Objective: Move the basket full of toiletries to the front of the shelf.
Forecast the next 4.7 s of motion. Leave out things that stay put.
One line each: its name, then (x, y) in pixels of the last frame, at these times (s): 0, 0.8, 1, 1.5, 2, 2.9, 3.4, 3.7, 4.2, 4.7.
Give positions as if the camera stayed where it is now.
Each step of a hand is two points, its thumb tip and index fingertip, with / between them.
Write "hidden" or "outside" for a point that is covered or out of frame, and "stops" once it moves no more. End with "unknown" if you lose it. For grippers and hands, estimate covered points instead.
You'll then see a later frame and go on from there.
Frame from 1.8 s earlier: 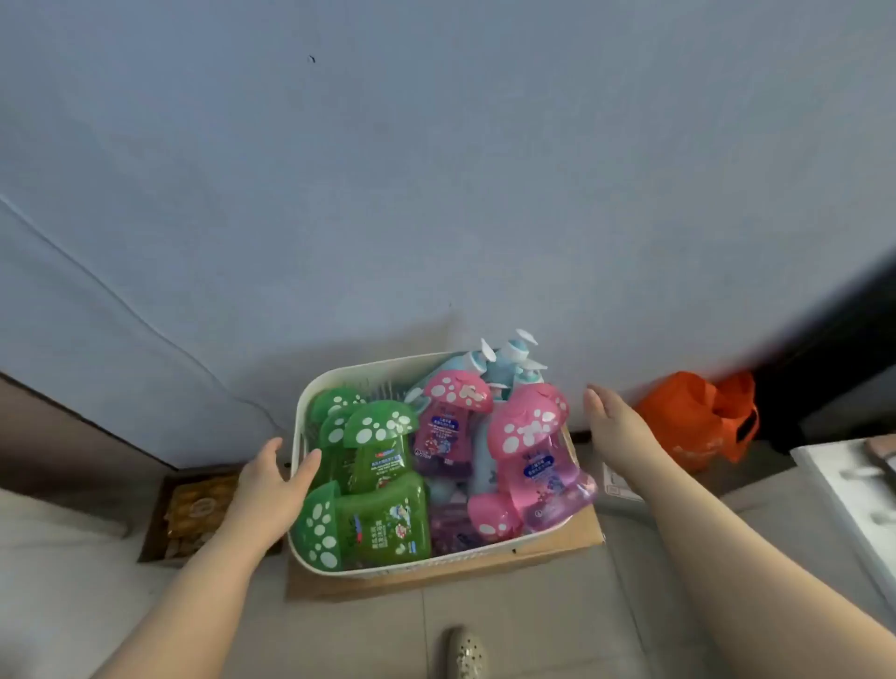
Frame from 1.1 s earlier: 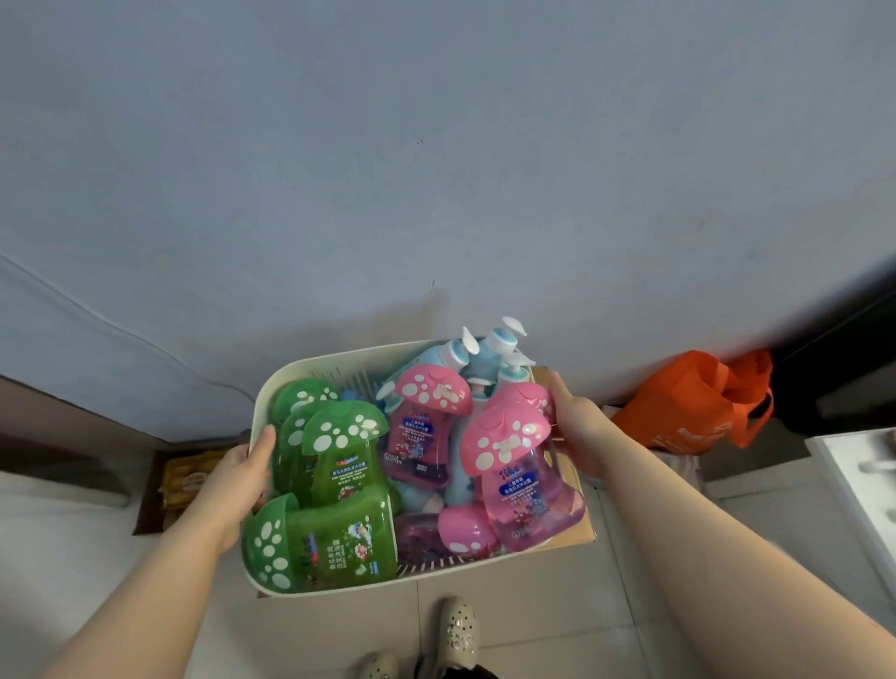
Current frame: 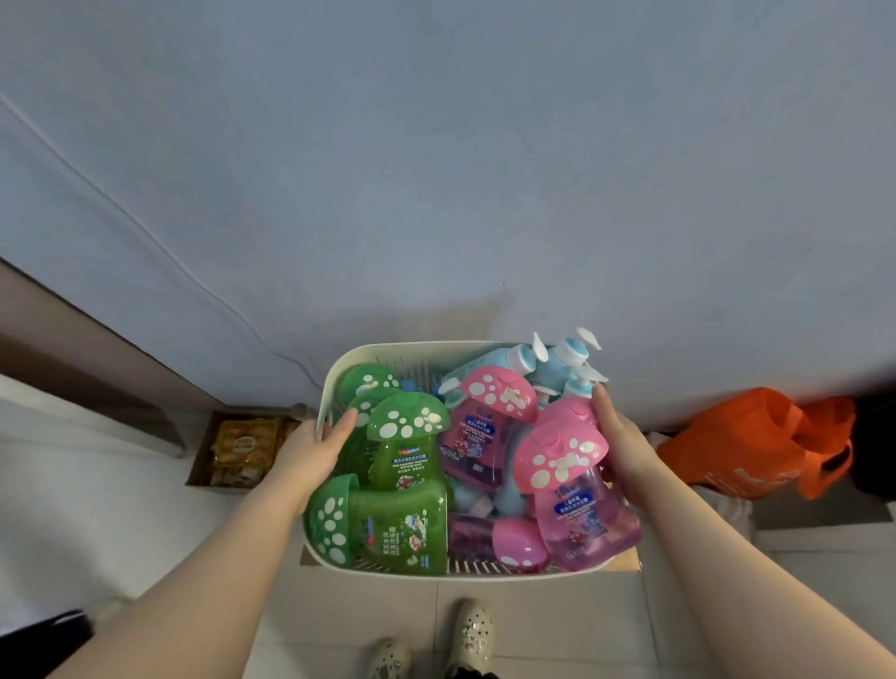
white plastic basket of toiletries: (465, 459) (464, 465) (465, 469) (455, 558) outside outside hidden hidden hidden hidden
green mushroom-shaped bottle: (378, 525) (378, 524) (377, 531) (353, 602) outside outside outside outside hidden hidden
pink mushroom-shaped bottle: (574, 494) (572, 492) (576, 502) (598, 645) outside hidden hidden hidden hidden hidden
green mushroom-shaped bottle: (407, 444) (407, 442) (407, 447) (398, 515) outside outside hidden hidden hidden hidden
pink mushroom-shaped bottle: (571, 427) (584, 434) (583, 438) (610, 561) outside hidden hidden hidden hidden hidden
green mushroom-shaped bottle: (364, 431) (367, 427) (360, 431) (347, 482) (396, 618) outside outside hidden hidden hidden
pink mushroom-shaped bottle: (484, 424) (487, 426) (487, 428) (497, 516) outside outside hidden hidden hidden hidden
green mushroom-shaped bottle: (364, 391) (371, 390) (368, 392) (355, 441) (421, 592) outside hidden hidden hidden hidden
pink mushroom-shaped bottle: (497, 542) (500, 542) (499, 552) (485, 674) outside outside hidden hidden hidden hidden
left hand: (357, 406)/(356, 427) (363, 430)/(354, 439) (362, 430)/(352, 441) (356, 473)/(341, 471) (406, 619)/(388, 567) outside outside unknown
right hand: (594, 386)/(569, 418) (592, 410)/(571, 414) (593, 416)/(571, 422) (647, 570)/(608, 532) outside unknown

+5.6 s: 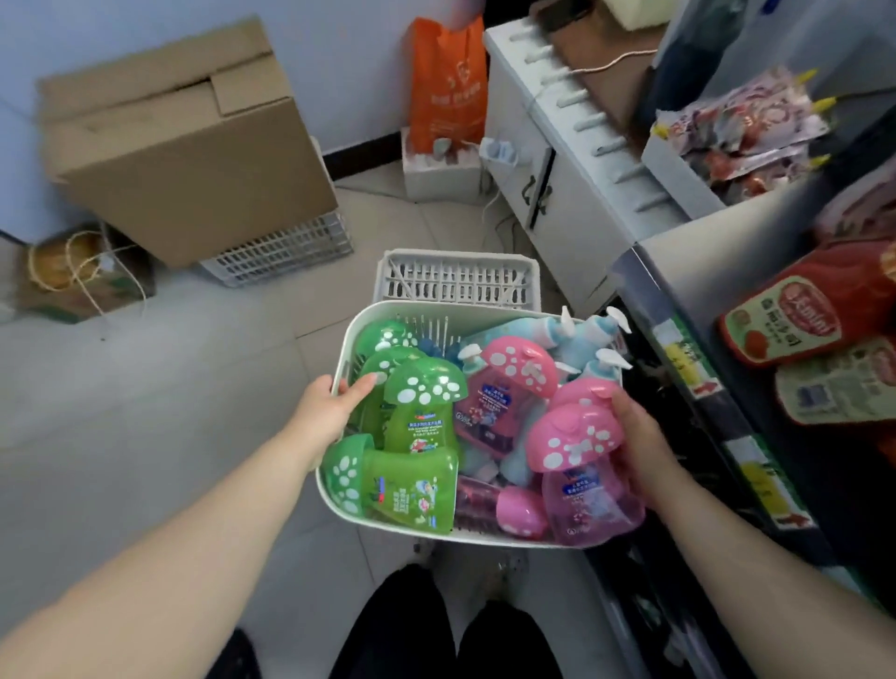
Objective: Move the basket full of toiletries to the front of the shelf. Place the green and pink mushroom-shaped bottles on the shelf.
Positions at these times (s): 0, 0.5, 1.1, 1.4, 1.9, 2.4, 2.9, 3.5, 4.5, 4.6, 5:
white plastic basket of toiletries: (469, 424) (465, 411) (464, 402) stops
green mushroom-shaped bottle: (392, 486) (387, 471) (380, 458) (383, 454) (387, 445) (391, 444) (420, 414) outside hidden hidden hidden
pink mushroom-shaped bottle: (582, 475) (564, 458) (563, 452) (562, 441) (550, 416) (555, 420) (581, 404) outside hidden hidden outside
green mushroom-shaped bottle: (423, 407) (411, 393) (405, 381) (405, 382) (398, 396) stops
pink mushroom-shaped bottle: (585, 410) (564, 385) (558, 380) (562, 383) (565, 408) stops
green mushroom-shaped bottle: (379, 389) (373, 377) (368, 363) (367, 365) (363, 385) stops
pink mushroom-shaped bottle: (503, 393) (486, 382) (492, 373) (492, 367) (491, 357) stops
green mushroom-shaped bottle: (384, 346) (375, 336) (374, 322) stops
pink mushroom-shaped bottle: (500, 510) (490, 485) (483, 480) (482, 475) stops
left hand: (381, 370)/(359, 395) (373, 362)/(353, 387) (364, 339)/(350, 367) (357, 339)/(345, 356) (355, 447)/(311, 397) (358, 451)/(337, 403) (413, 415)/(425, 356) unknown
right hand: (604, 384)/(579, 395) (586, 360)/(568, 370) (585, 358)/(570, 370) (591, 354)/(565, 368) (530, 425)/(565, 363) (523, 441)/(520, 362) (573, 442)/(607, 365) unknown

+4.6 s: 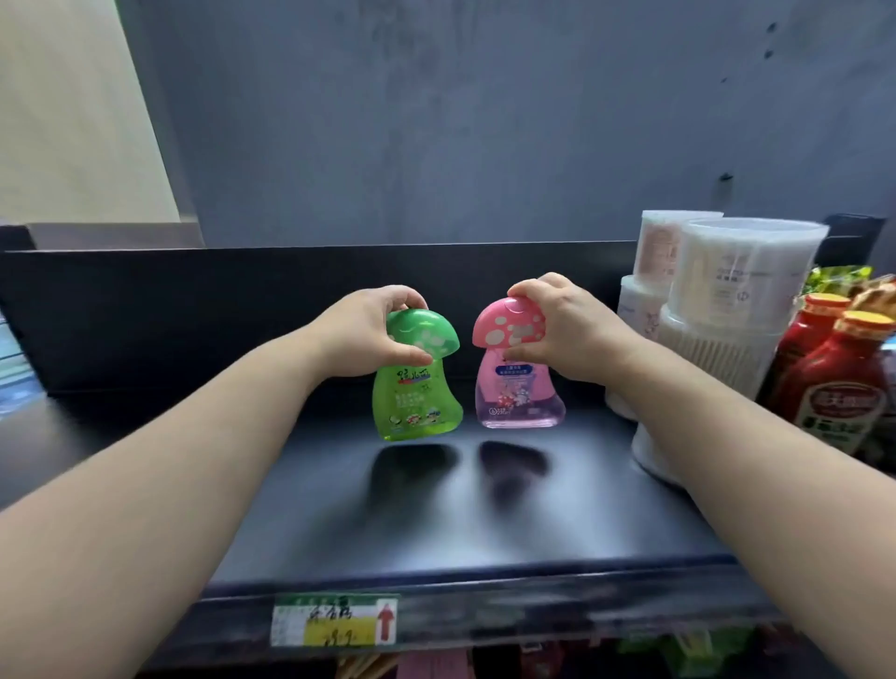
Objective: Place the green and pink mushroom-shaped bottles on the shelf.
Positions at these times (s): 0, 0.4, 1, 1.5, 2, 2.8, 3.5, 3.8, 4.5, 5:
green mushroom-shaped bottle: (417, 374) (457, 352) (463, 344) (458, 337) stops
pink mushroom-shaped bottle: (515, 363) (528, 352) (526, 345) stops
green mushroom-shaped bottle: outside outside outside outside outside outside outside outside outside (323, 393)
pink mushroom-shaped bottle: outside outside outside outside outside outside outside outside outside (459, 392)
left hand: (429, 362)/(429, 318) (467, 340)/(467, 300) (480, 326)/(473, 284) (414, 328)/(399, 282) outside outside outside outside outside (329, 370)/(320, 313)
right hand: (501, 358)/(507, 293) (527, 338)/(531, 298) (552, 321)/(541, 291) (435, 350)/(430, 306) (32, 629)/(23, 529) outside outside outside outside/(11, 403) (447, 376)/(455, 292)

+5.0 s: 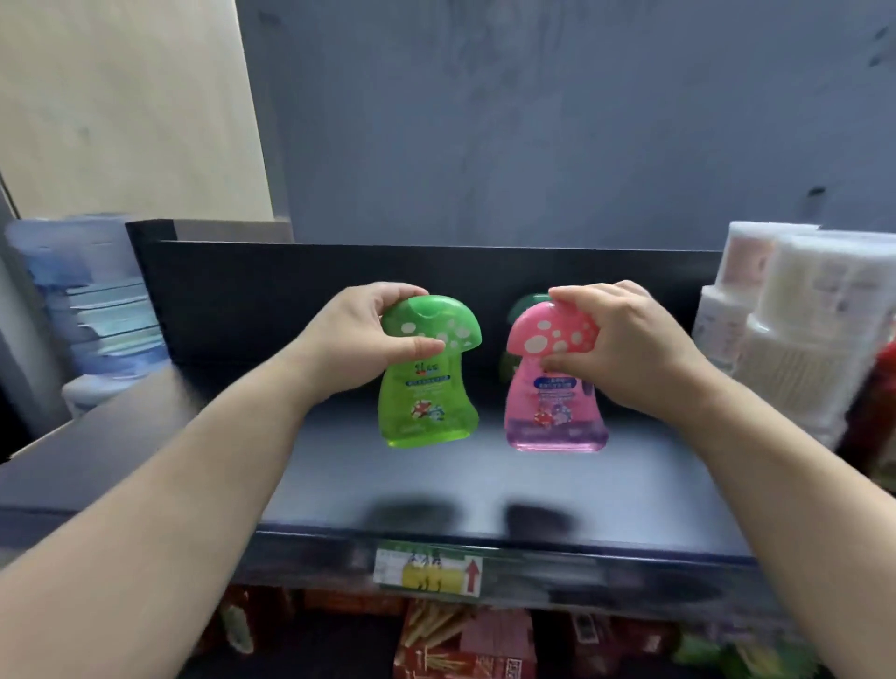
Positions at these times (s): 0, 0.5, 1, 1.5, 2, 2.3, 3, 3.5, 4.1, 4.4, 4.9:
green mushroom-shaped bottle: (427, 371) (537, 354) (534, 361) (536, 359) stops
pink mushroom-shaped bottle: (554, 377) (614, 362) (611, 363) (608, 362) (619, 355) stops
left hand: (441, 350)/(433, 301) (556, 333)/(547, 296) (551, 350)/(552, 301) (553, 352)/(550, 291) (394, 401)/(380, 347) (125, 580)/(106, 512) outside outside outside outside outside
right hand: (540, 364)/(549, 289) (608, 347)/(621, 307) (634, 343)/(618, 312) (623, 344)/(615, 297) (401, 420)/(399, 338) (158, 579)/(161, 477) outside outside outside outside outside

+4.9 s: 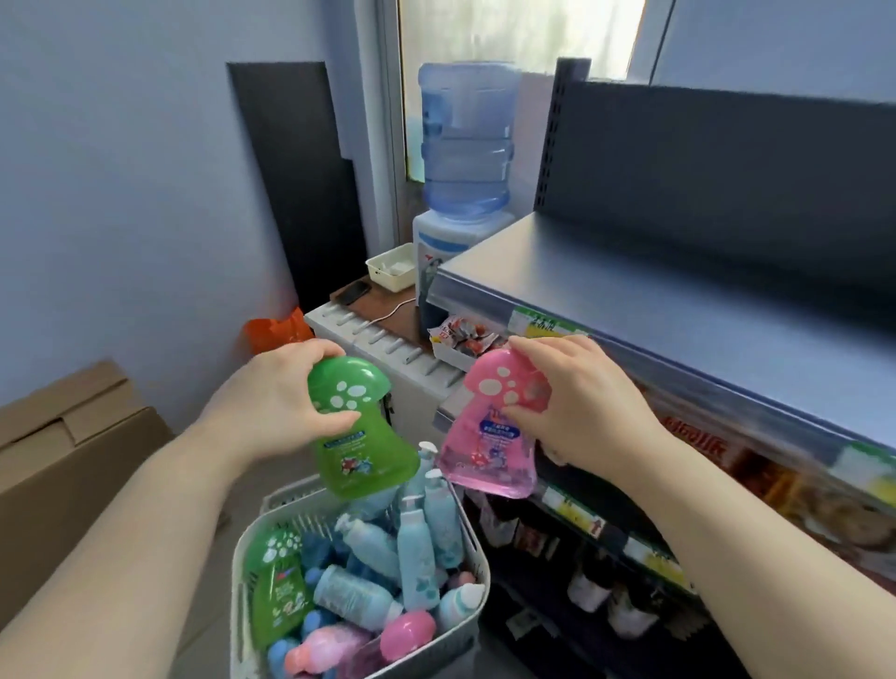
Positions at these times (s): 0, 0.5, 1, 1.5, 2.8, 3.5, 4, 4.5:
green mushroom-shaped bottle: (357, 427) (598, 310) outside outside outside stops
pink mushroom-shaped bottle: (496, 423) (793, 346) outside outside outside stops
green mushroom-shaped bottle: (279, 581) (279, 581) (279, 581) (279, 581) (279, 581) (279, 581) (279, 581) (259, 564)
left hand: (357, 419)/(350, 360) (617, 289)/(631, 178) outside outside outside (403, 514)/(396, 477) (273, 623)/(278, 586) (275, 568)/(268, 534)
right hand: (492, 405)/(501, 324) (797, 321)/(840, 195) outside outside outside (493, 531)/(470, 474) (392, 619)/(397, 580) (375, 657)/(393, 621)

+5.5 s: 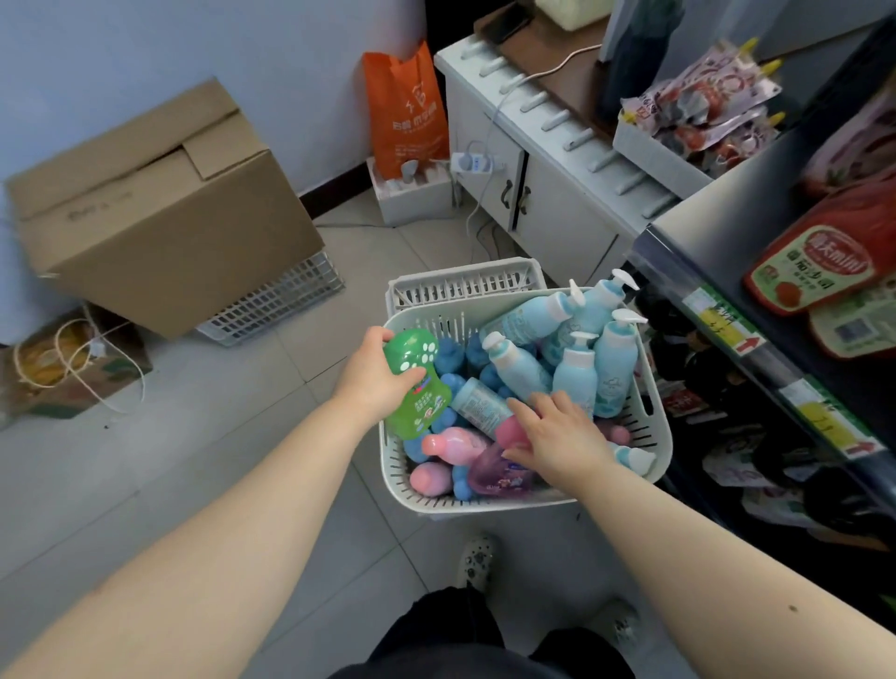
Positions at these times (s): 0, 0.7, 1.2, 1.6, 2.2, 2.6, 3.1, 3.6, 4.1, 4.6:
green mushroom-shaped bottle: (416, 382) (528, 317) outside hidden hidden hidden hidden hidden hidden hidden
pink mushroom-shaped bottle: (505, 459) (611, 382) outside outside hidden hidden outside outside outside hidden
left hand: (423, 368)/(394, 338) (541, 277)/(533, 236) outside unknown
right hand: (503, 447)/(509, 392) (645, 386)/(671, 311) outside unknown

